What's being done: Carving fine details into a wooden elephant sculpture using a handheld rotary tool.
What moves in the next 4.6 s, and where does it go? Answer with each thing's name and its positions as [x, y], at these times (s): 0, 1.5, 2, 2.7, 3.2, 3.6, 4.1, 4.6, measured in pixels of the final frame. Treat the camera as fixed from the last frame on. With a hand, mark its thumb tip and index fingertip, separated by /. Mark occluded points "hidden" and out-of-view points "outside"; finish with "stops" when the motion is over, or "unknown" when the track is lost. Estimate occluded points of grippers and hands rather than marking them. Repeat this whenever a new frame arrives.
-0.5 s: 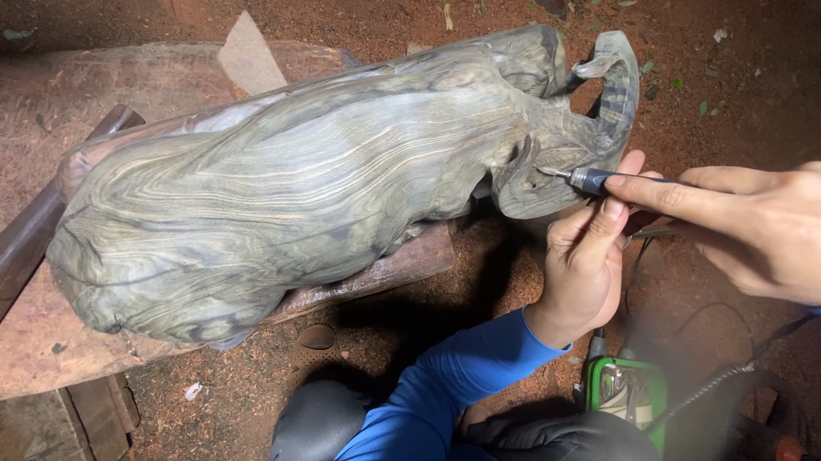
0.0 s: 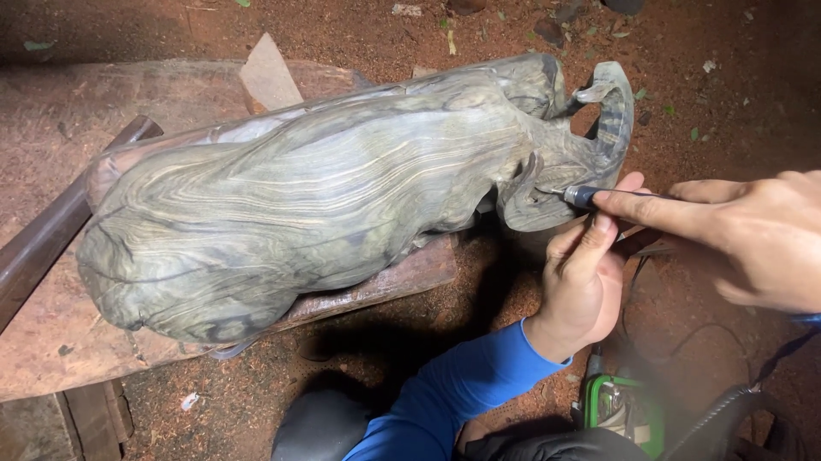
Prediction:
black handheld rotary carving tool: [622, 202] [635, 203] [640, 204] [651, 202] [660, 206] [676, 204] stops
left hand: [605, 214]/[632, 181] [612, 211]/[649, 180] [624, 214]/[650, 182] [638, 217]/[652, 179] [651, 218]/[655, 178] [669, 218]/[685, 193] stops
right hand: [683, 233]/[604, 189] [697, 237]/[598, 195] [700, 241]/[615, 191] [696, 234]/[632, 190] [714, 234]/[648, 190] [736, 238]/[670, 195] [738, 245]/[680, 201] [730, 239]/[682, 196]

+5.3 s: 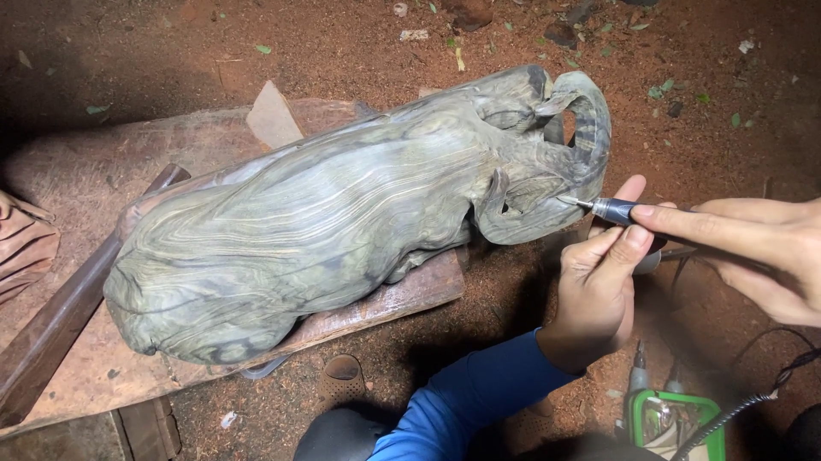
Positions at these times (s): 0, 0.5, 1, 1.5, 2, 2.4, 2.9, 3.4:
black handheld rotary carving tool: [649, 218] [643, 213] [634, 211] [651, 205] [657, 200] [654, 214] [781, 203] [725, 278]
left hand: [642, 230]/[655, 204] [636, 227]/[648, 197] [622, 224]/[633, 187] [640, 220]/[652, 188] [649, 218]/[663, 185] [647, 231]/[662, 207] [705, 269]/[722, 227] [621, 323]/[620, 304]
right hand: [704, 256]/[643, 210] [707, 255]/[635, 205] [701, 245]/[621, 196] [726, 238]/[642, 196] [722, 237]/[651, 194] [724, 249]/[646, 208] [749, 241]/[787, 179] [686, 308]/[725, 259]

